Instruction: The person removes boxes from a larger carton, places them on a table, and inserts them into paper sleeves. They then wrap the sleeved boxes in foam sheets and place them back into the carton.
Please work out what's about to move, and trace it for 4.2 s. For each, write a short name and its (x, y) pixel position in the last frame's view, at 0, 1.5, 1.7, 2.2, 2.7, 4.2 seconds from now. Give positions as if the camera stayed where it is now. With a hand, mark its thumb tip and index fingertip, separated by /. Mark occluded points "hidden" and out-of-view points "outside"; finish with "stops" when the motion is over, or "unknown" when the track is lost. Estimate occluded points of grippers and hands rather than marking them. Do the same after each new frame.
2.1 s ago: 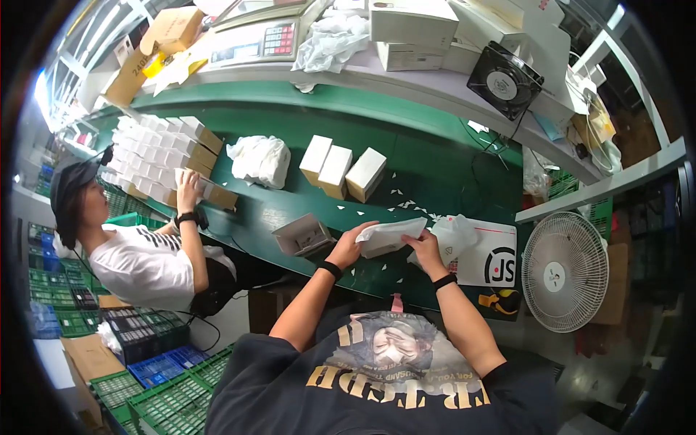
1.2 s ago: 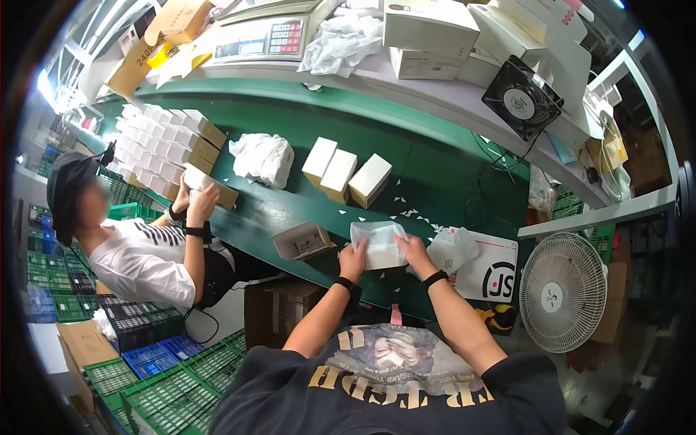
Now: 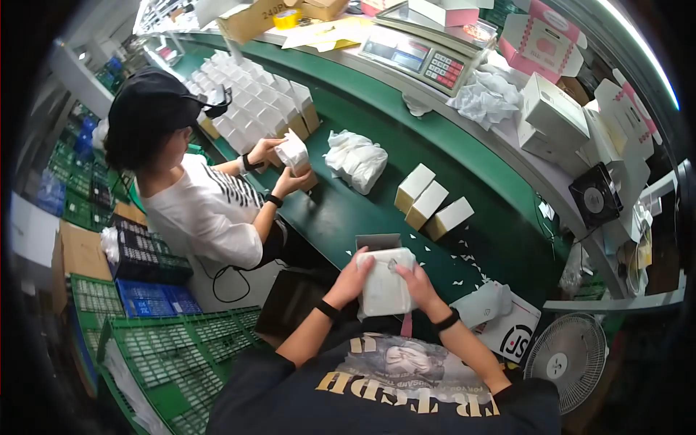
white foam-wrapped item: (386, 282) hidden hidden (381, 253) (379, 255) hidden
left hand: (374, 262)/(371, 250) (371, 271)/(375, 258) (375, 272)/(376, 258) (362, 261)/(359, 248) (361, 230)/(367, 237) (370, 268)/(377, 246)
right hand: (399, 267)/(395, 258) (392, 267)/(394, 258) (386, 269)/(385, 257) (403, 264)/(408, 252) (404, 239)/(399, 242) (393, 267)/(394, 249)

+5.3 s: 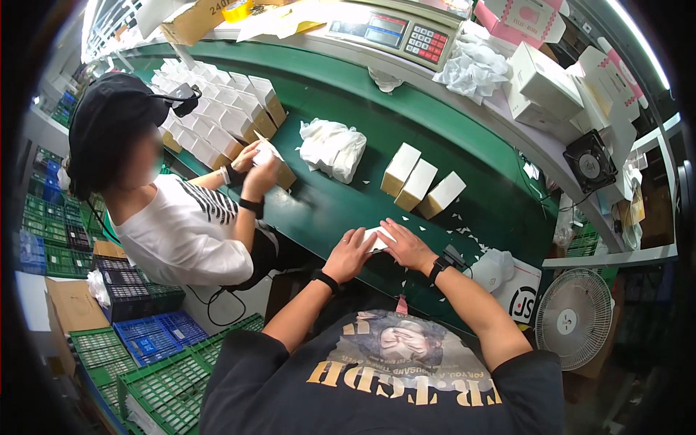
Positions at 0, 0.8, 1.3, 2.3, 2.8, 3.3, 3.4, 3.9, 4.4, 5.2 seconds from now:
left hand: (369, 255)/(375, 234) (361, 255)/(374, 238) (358, 258)/(372, 241) (376, 257)/(377, 231) (377, 256)/(367, 224) (375, 258)/(364, 224) (375, 259)/(363, 224) (377, 256)/(368, 224) (382, 252)/(369, 224) (380, 255)/(375, 226)
right hand: (388, 250)/(379, 232) (383, 248)/(376, 232) (383, 251)/(377, 235) (386, 254)/(383, 234) (386, 250)/(392, 245) (376, 248)/(381, 259) (377, 248)/(380, 261) (381, 245)/(382, 259) (396, 263)/(395, 270) (382, 267)/(383, 235)

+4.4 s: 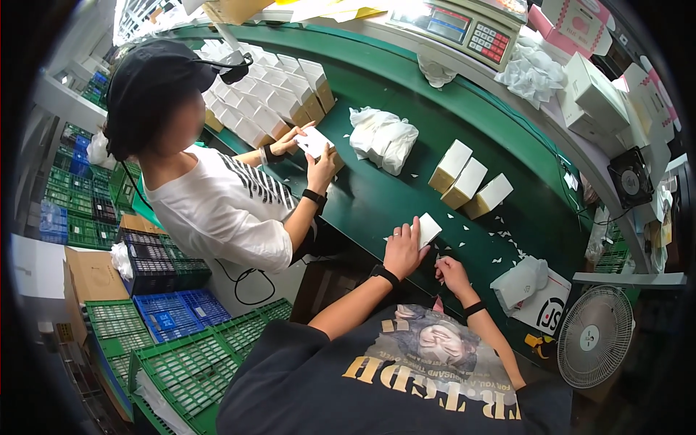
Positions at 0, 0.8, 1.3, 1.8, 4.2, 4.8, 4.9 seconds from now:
small printed box with white lid: (426, 231) (429, 236) (428, 238) (428, 235) (355, 314) (340, 299) (341, 292)
large brown cardboard carton: (324, 288) (324, 288) (324, 288) (324, 288) (324, 288) (327, 317) (328, 312)
left hand: (425, 248)/(416, 217) (423, 250)/(422, 220) (423, 252)/(418, 224) (424, 248)/(419, 221) (373, 345)/(365, 340) (377, 334)/(370, 334) (377, 334)/(369, 334)
right hand: (437, 260)/(435, 268) (423, 263)/(428, 230) (453, 246)/(459, 224) (610, 199)/(629, 182) (362, 313)/(366, 300) (334, 311)/(337, 301) (330, 311)/(332, 303)

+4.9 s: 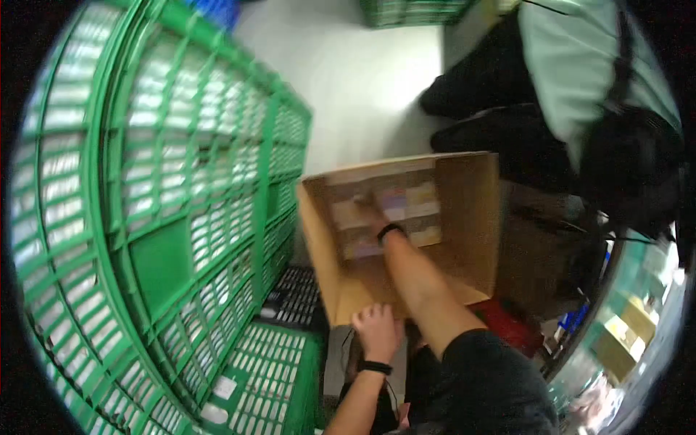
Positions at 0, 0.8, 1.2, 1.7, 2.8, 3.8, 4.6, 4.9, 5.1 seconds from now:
small printed box with white lid: (614, 365) (614, 365) (614, 365) (607, 371) (420, 225) (377, 199) stops
small printed box with white lid: hidden hidden hidden (606, 343) (369, 429) (371, 294) (359, 246) stops
large brown cardboard carton: (399, 236) (432, 237) (412, 223) stops
left hand: (394, 320)/(384, 308) (440, 317)/(435, 298) (608, 358)/(637, 331) (601, 357)/(628, 324) (374, 394)/(351, 371) (381, 287)/(361, 270) (344, 295)/(339, 292) stops
right hand: (350, 198)/(360, 189) (534, 392)/(533, 383) (591, 391)/(601, 386) (596, 376)/(614, 361) (438, 220)/(437, 213) (410, 261)/(402, 260) (367, 243)/(380, 223) (376, 241)/(391, 222) (376, 243)/(389, 229)

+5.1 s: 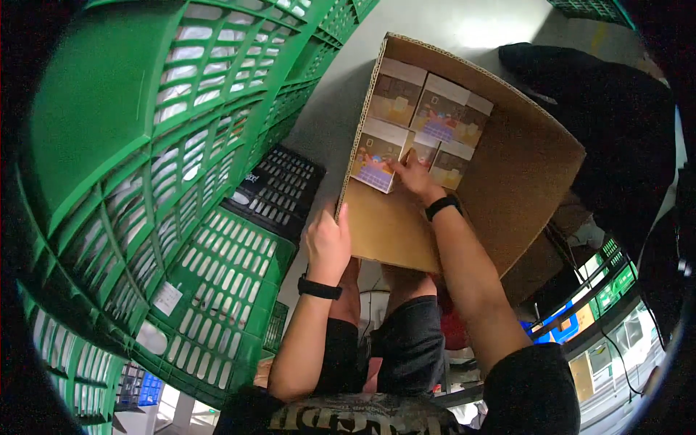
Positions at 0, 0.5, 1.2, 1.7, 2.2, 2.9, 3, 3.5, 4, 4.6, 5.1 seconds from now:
small printed box with white lid: (564, 383) (564, 383) (564, 383) (564, 383) (562, 370) outside outside outside (441, 174) (409, 166) (442, 175)
small printed box with white lid: (377, 156) (365, 153) (403, 155) stops
large brown cardboard carton: (455, 160) (442, 158) (428, 164) (457, 177) (457, 177) (457, 177) (457, 177) (457, 177) (437, 165) (441, 170) (459, 169)
left hand: (344, 205)/(336, 200) (342, 206)/(333, 197) (339, 205)/(314, 183) (407, 299)/(428, 267) (467, 344)/(475, 313) outside/(539, 430) outside outside/(507, 404) (334, 178)/(305, 167) (339, 177)/(325, 180) (346, 167)/(335, 175)
right hand: (390, 159)/(406, 150) (382, 156)/(390, 153) (438, 150)/(428, 148) (534, 390)/(538, 375) (553, 374)/(577, 375) (524, 430)/(550, 424) outside outside/(523, 409) (429, 176)/(439, 172) (418, 168)/(418, 164) (425, 163)/(417, 162)

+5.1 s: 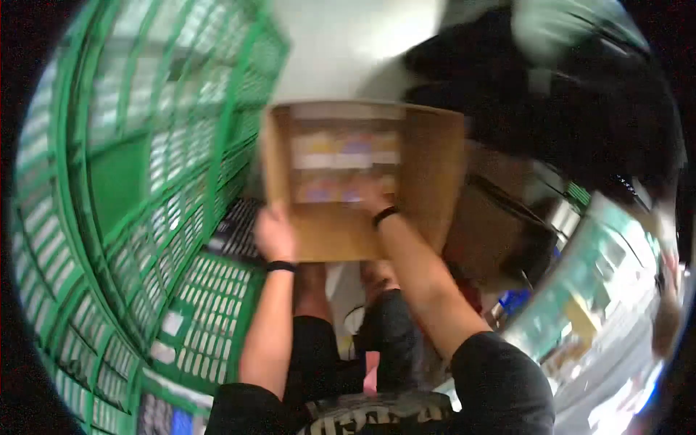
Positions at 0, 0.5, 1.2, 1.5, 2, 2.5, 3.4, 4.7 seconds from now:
small printed box with white lid: (582, 318) (582, 318) (568, 333) (544, 414) (418, 336) (308, 148) (353, 161) hidden
large brown cardboard carton: (361, 179) (350, 185) (344, 184) (344, 184) (344, 184) (358, 179) (345, 194) (504, 373)
left hand: (270, 208)/(267, 217) (285, 251)/(278, 231) (449, 354)/(455, 331) (530, 427)/(565, 394) (392, 315)/(372, 284) (277, 212)/(266, 211) (291, 214)/(277, 188) (482, 376)/(487, 367)
right hand: (341, 185)/(336, 186) (550, 337)/(569, 325) (558, 345)/(576, 335) (531, 417)/(559, 398) (437, 337)/(440, 294) (312, 153)/(320, 144) (417, 294)/(404, 277) (461, 396)/(463, 386)

